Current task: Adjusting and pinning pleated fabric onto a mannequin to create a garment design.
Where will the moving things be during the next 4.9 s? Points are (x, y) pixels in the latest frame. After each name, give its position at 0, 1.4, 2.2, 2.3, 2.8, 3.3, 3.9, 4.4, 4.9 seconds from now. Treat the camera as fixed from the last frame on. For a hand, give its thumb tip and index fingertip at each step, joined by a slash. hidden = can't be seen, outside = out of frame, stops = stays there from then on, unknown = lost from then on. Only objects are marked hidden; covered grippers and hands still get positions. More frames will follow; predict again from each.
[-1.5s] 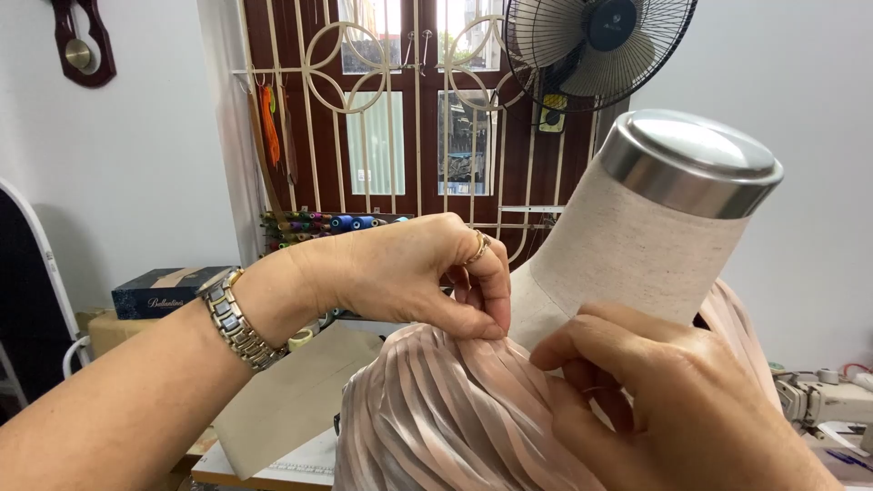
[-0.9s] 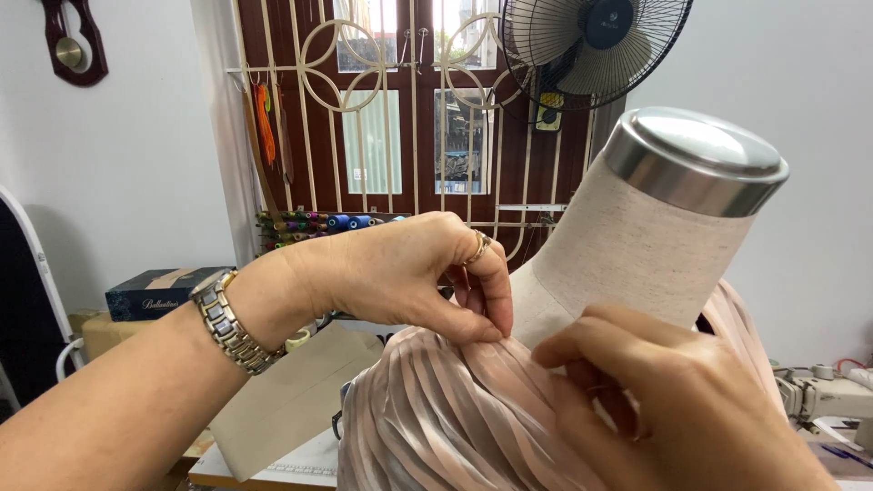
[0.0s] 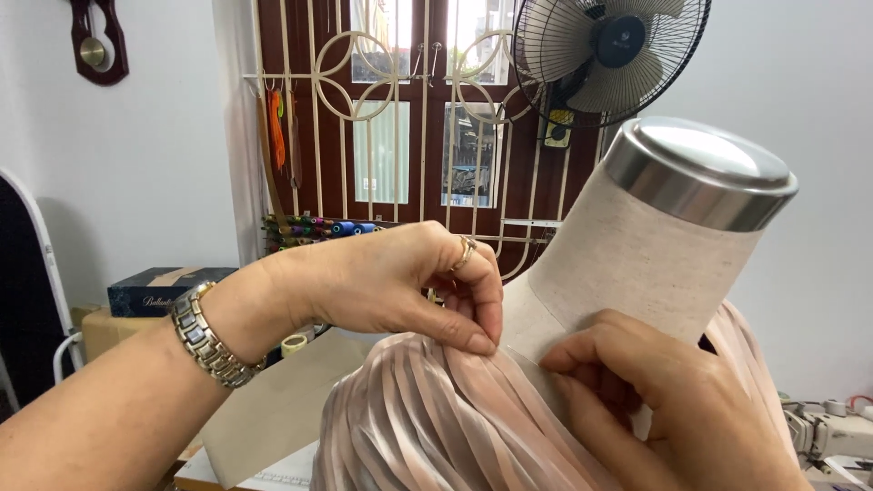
pink pleated fabric: (443, 423) (443, 411) (428, 407) (427, 408) (430, 414) (427, 415) (430, 416) stops
sewing needle with thread: (525, 359) (530, 391) (516, 385) (518, 388) (521, 387) (517, 385) (518, 391) stops
left hand: (488, 355)/(491, 349) (465, 357)/(480, 364) (453, 342)/(462, 354) (451, 345)/(456, 354) (456, 346)/(465, 359) (461, 357)/(469, 361) (460, 359)/(470, 364) (475, 347)/(461, 337) (464, 326)/(462, 340)
right hand: (570, 383)/(559, 388) (570, 398)/(553, 427) (563, 398)/(547, 426) (577, 405)/(551, 429) (557, 403)/(546, 419) (526, 400)/(542, 415) (545, 417)/(542, 436) (540, 406)/(534, 435) (528, 408)/(550, 447)

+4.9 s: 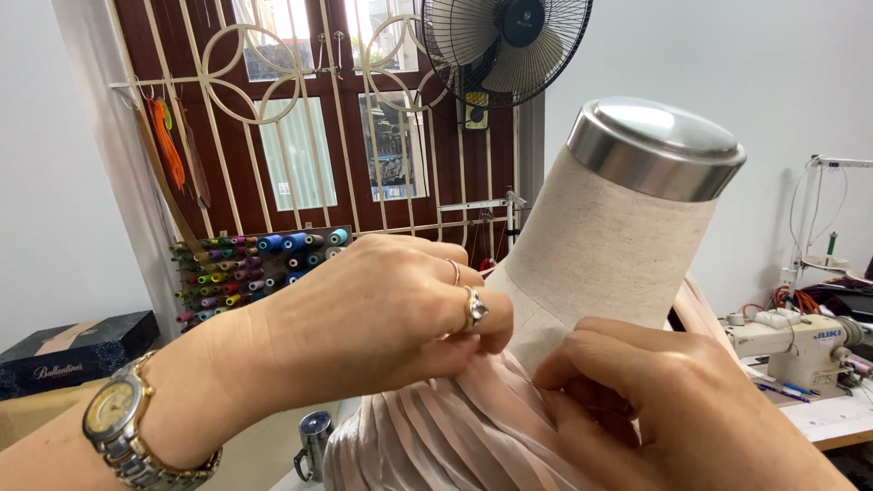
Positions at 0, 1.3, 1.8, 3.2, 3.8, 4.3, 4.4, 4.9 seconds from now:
pink pleated fabric: (457, 434) (492, 434) (496, 434) (487, 445) (498, 444) (490, 445) (489, 446) (483, 446)
sewing needle with thread: (527, 381) (530, 383) (530, 382) (525, 380) (540, 356) (528, 366) (530, 367) (529, 383)
left hand: (470, 327)/(474, 342) (499, 368)/(491, 366) (510, 374)/(473, 371) (470, 382)/(498, 371) (464, 373)/(484, 380) (485, 379)/(478, 373) (478, 377)/(488, 373) (495, 372)/(458, 374)
right hand: (546, 394)/(575, 426) (570, 402)/(567, 427) (576, 402)/(572, 420) (556, 391)/(546, 422) (565, 375)/(555, 382) (558, 374)/(545, 388) (557, 375)/(554, 390) (564, 380)/(557, 410)

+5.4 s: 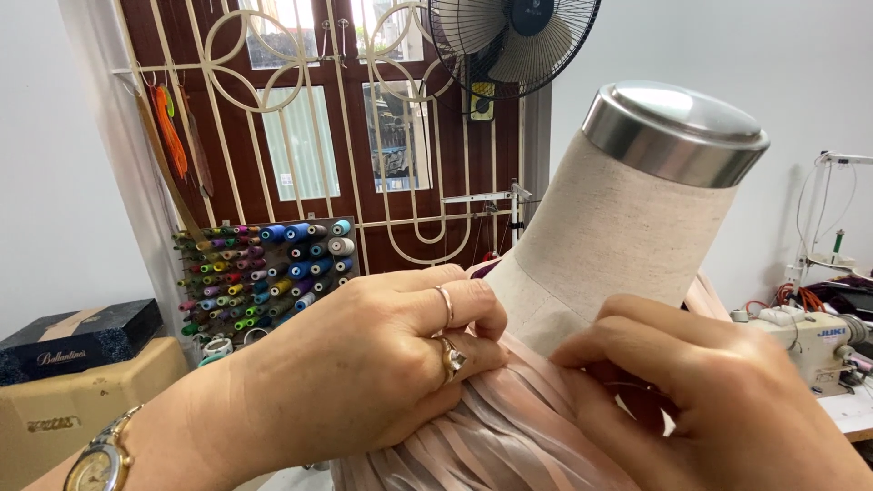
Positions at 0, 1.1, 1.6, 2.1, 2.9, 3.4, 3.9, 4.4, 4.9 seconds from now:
pink pleated fabric: (498, 430) (493, 432) (501, 430) (499, 431) (508, 424) (560, 391) (553, 391) (545, 403) (518, 434)
sewing needle with thread: (543, 359) (535, 361) (550, 342) (539, 355) (547, 354) (556, 351) (548, 356) (545, 356) (549, 365)
left hand: (507, 358)/(486, 356) (510, 355)/(488, 360) (506, 357)/(493, 357) (504, 356)/(489, 361) (497, 355)/(506, 363) (517, 365)/(541, 349) (512, 362)/(535, 351) (518, 367)/(541, 351) (500, 371)/(525, 363)
right hand: (578, 367)/(571, 387) (567, 375)/(565, 398) (582, 361)/(559, 366) (564, 363)/(553, 382) (570, 361)/(563, 378) (587, 365)/(574, 371) (591, 353)/(578, 368) (581, 362)/(570, 376) (570, 370)/(571, 407)

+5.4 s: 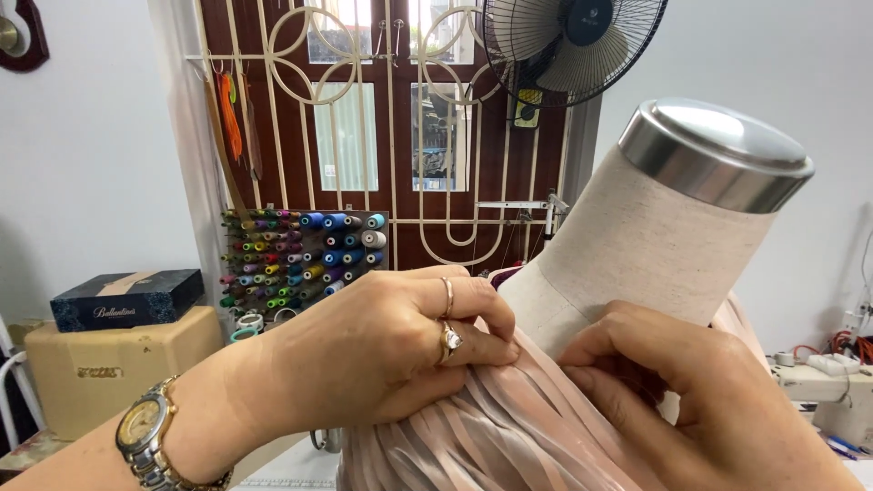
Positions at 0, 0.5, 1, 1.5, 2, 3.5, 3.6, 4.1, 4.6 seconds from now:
pink pleated fabric: (498, 430) (494, 428) (495, 419) (494, 412) (492, 413) (529, 420) (529, 421) (513, 439) (497, 448)
sewing needle with thread: (554, 363) (555, 360) (550, 354) (547, 351) hidden (508, 319) (514, 321) (510, 312) (506, 304)
left hand: (493, 362)/(518, 359) (489, 359)/(517, 355) (488, 353)/(519, 352) (478, 349)/(519, 348) (474, 348)/(516, 346) (477, 350)/(521, 347) (477, 349)/(526, 347) (473, 354)/(517, 355) (468, 353)/(522, 348)
right hand: (573, 371)/(570, 396) (568, 366)/(570, 394) (569, 366)/(560, 386) (567, 367)/(558, 379) (560, 341)/(555, 341) (508, 308)/(525, 329) (522, 325)/(531, 338) (535, 333)/(540, 349) (501, 286)/(506, 310)

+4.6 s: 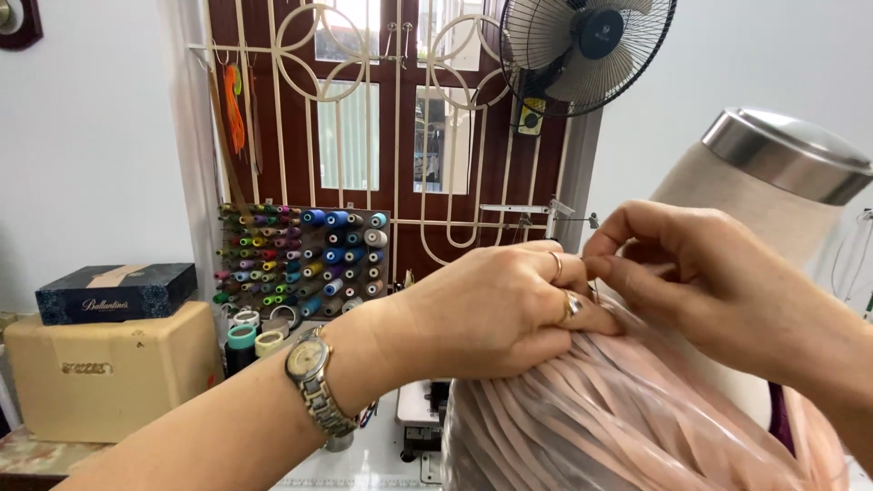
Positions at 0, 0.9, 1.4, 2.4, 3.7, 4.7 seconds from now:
pink pleated fabric: (607, 416) (679, 443) (674, 439) (659, 445) (657, 442) (655, 420)
sewing needle with thread: (596, 286) (741, 210) (713, 242) (662, 299) (690, 313) (632, 331)
left hand: (573, 328)/(623, 325) (598, 334)/(639, 324) (589, 337)/(630, 328) (574, 339)/(622, 336) (578, 342)/(625, 330) (596, 334)/(636, 326)
right hand: (593, 269)/(594, 293) (772, 195)/(740, 204) (852, 219)/(765, 212) (682, 295)/(691, 310) (703, 323)/(694, 331) (658, 346)/(625, 356)

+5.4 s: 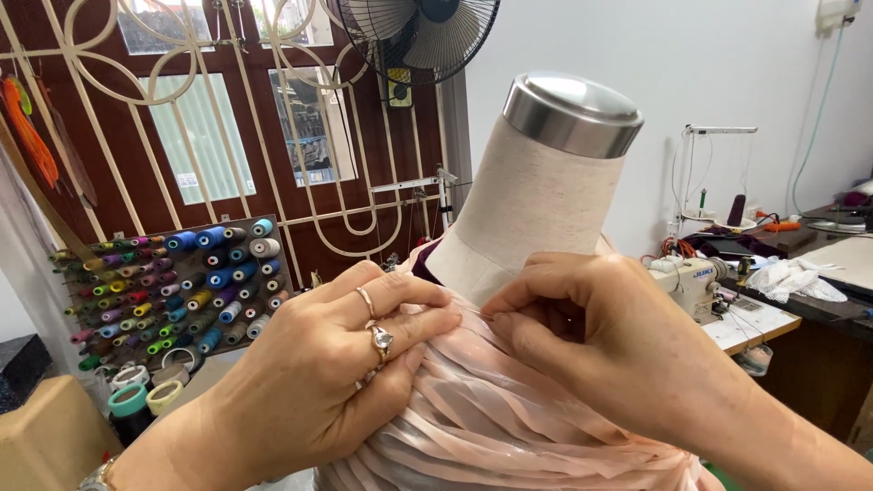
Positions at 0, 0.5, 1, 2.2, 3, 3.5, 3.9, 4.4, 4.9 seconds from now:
pink pleated fabric: (484, 412) (488, 411) (484, 407) (474, 420) (472, 419) (470, 417) (468, 418) (465, 422) (466, 429)
left hand: (416, 345)/(463, 317) (418, 347)/(465, 316) (418, 346)/(464, 315) (416, 343)/(454, 318) (418, 346)/(451, 314) stops
right hand: (498, 324)/(477, 346) (497, 323)/(478, 347) (500, 321)/(473, 345) (498, 339)/(495, 360) (499, 332)/(486, 349) (489, 328)/(484, 347) (488, 329)/(483, 347) (484, 327)/(479, 341) (491, 338)/(497, 352)

